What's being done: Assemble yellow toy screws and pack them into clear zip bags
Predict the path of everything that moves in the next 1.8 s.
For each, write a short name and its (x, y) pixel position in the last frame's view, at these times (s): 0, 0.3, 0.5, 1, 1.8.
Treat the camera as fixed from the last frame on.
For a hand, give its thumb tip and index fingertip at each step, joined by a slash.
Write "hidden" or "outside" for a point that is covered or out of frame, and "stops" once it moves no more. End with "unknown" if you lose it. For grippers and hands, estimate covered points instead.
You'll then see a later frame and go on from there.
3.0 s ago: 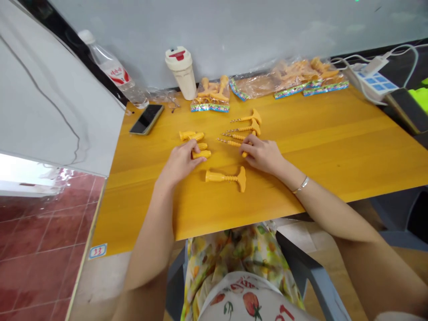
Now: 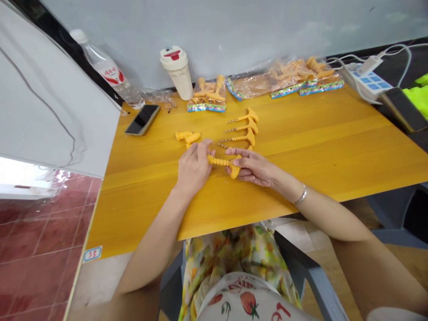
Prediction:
yellow T-handle corkscrew: (231, 165) (232, 166) (232, 163) (242, 138) (233, 171)
yellow plastic screw sleeve: (207, 159) (206, 163) (205, 163) (193, 146) (201, 162)
left hand: (212, 152)/(211, 144) (211, 156)/(211, 149) (211, 160)/(211, 149) (196, 155)/(199, 142) (207, 167)/(211, 160)
right hand: (231, 163)/(227, 154) (230, 174)/(232, 161) (235, 170)/(228, 156) (243, 148)/(237, 152) (243, 172)/(237, 166)

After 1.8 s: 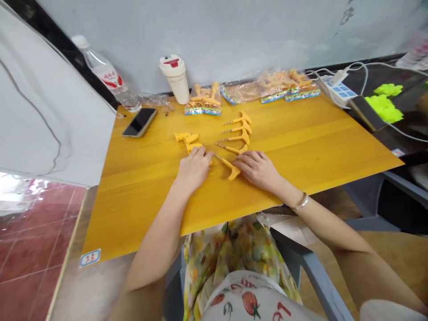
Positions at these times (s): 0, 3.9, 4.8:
yellow T-handle corkscrew: (231, 169) (243, 167) (241, 126)
yellow plastic screw sleeve: (202, 159) (208, 171) (209, 152)
left hand: (207, 165)/(210, 159) (191, 138)/(193, 137) (208, 146)/(206, 147)
right hand: (240, 168)/(234, 164) (231, 192)/(213, 197) (243, 117)/(237, 115)

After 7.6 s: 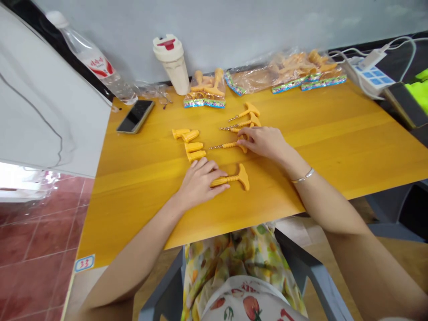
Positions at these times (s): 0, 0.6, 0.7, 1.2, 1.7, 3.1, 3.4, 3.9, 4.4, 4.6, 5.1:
yellow T-handle corkscrew: (237, 144) (233, 134) (233, 132) (225, 146) (228, 149) (221, 148) (229, 160) (229, 165) stops
yellow T-handle corkscrew: (241, 130) (241, 130) (241, 130) (241, 130) (241, 130) (241, 130) (244, 132) (239, 136) (235, 131) (232, 135) (224, 147)
yellow plastic screw sleeve: (196, 156) (193, 151) (191, 148) (200, 155) (197, 160) (196, 160) (207, 166) (207, 172) stops
yellow plastic screw sleeve: (194, 147) (194, 147) (194, 147) (194, 147) (194, 147) (194, 147) (194, 147) (195, 147) (192, 148) (193, 149) (200, 156)
left hand: (227, 183)/(224, 174) (201, 156)/(194, 147) (198, 153)/(189, 145) (204, 159)/(203, 150) (209, 162)/(208, 153) (208, 160)/(206, 155) (217, 169)/(216, 162) (196, 153)/(193, 142) (198, 152)/(190, 144) (199, 153)/(192, 145) (208, 160)/(207, 150)
right hand: (239, 140)/(240, 136) (237, 136)/(235, 131) (241, 132)/(238, 127) (228, 150)/(220, 141) (223, 153)/(227, 152) (231, 128)/(235, 160) (247, 129)/(247, 126) (241, 146)/(233, 133) (241, 134)/(231, 127) (238, 137)/(229, 132) (230, 150)/(216, 147)

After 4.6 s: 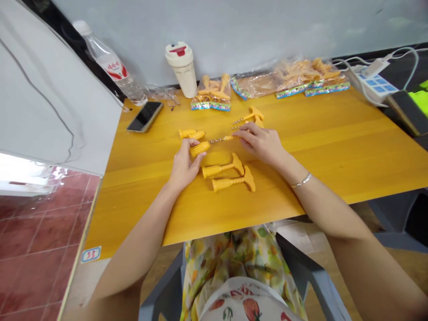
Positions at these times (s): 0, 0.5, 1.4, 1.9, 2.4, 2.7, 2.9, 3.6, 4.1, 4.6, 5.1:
yellow T-handle corkscrew: (237, 136) (229, 148) (233, 158) (227, 148) (229, 153) (228, 150) (229, 152) (225, 148) (224, 148) (227, 146) (232, 157)
yellow plastic screw sleeve: (199, 149) (206, 156) (201, 162) (194, 156) (198, 161) (196, 158) (198, 161) (197, 159) (201, 155) (209, 155) (211, 161)
left hand: (205, 153)/(198, 145) (214, 159)/(212, 150) (214, 162)/(212, 157) (210, 156)/(208, 152) (213, 160)/(213, 154) (210, 158)/(210, 152) (213, 160)/(213, 155) (211, 158)/(211, 153) (210, 158)/(204, 147) (209, 160)/(206, 148) (211, 165)/(211, 159)
right hand: (243, 139)/(233, 134) (234, 151)/(221, 147) (229, 145)/(221, 144) (233, 150)/(223, 138) (231, 141)/(229, 163) (232, 150)/(223, 139) (228, 156)/(227, 152) (231, 149)/(226, 142) (228, 145)/(240, 156) (231, 147)/(238, 155) (232, 153)/(246, 165)

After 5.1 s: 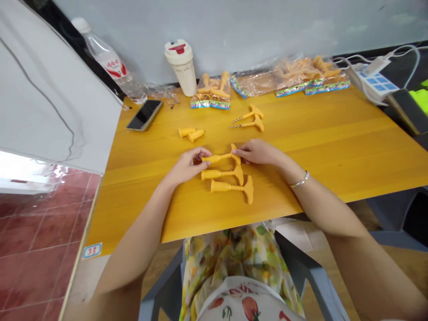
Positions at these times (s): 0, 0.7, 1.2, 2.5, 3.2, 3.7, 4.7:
yellow T-handle corkscrew: (255, 123) (252, 127) (243, 126) (230, 141) (227, 141) (232, 150) (226, 142)
yellow plastic screw sleeve: (196, 135) (201, 142) (204, 141) (204, 147) (201, 149) (207, 154) (201, 150)
left hand: (210, 163)/(210, 157) (203, 145)/(200, 141) (210, 146)/(206, 139) (216, 151)/(208, 144) (214, 150)/(213, 146) (219, 156)/(219, 150) (215, 149)/(213, 145)
right hand: (230, 152)/(245, 164) (251, 132)/(254, 125) (244, 130)/(244, 123) (229, 145)/(236, 149) (235, 136)/(228, 130) (229, 136)/(233, 160) (233, 143)/(226, 133)

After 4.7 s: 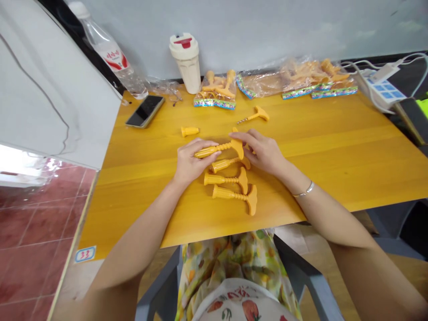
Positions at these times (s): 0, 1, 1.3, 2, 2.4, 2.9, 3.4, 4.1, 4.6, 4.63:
yellow T-handle corkscrew: (233, 144) (241, 141) (243, 147) (240, 153) stops
yellow T-handle corkscrew: (258, 114) (258, 114) (258, 114) (256, 118) (248, 120) (249, 121) (233, 137) (231, 144) stops
yellow plastic screw sleeve: (206, 152) (217, 144) (218, 148) (221, 154) stops
yellow plastic screw sleeve: (190, 131) (190, 131) (190, 131) (200, 135) (209, 137) (209, 137) (207, 141) (209, 145) stops
left hand: (220, 151)/(219, 147) (218, 151)/(215, 138) (217, 153)/(218, 146) (202, 139)/(203, 131) (212, 141)/(212, 132) (213, 142)/(212, 132) (215, 144)/(213, 136) (217, 146)/(216, 140) (219, 148)/(217, 141) (219, 149)/(218, 141)
right hand: (239, 146)/(231, 134) (238, 134)/(249, 147) (237, 138)/(247, 150) (252, 123)/(250, 117) (243, 126)/(240, 118) (245, 126)/(244, 118) (234, 141)/(230, 129) (229, 138)/(228, 153) (231, 135)/(234, 152) (232, 133)/(233, 152)

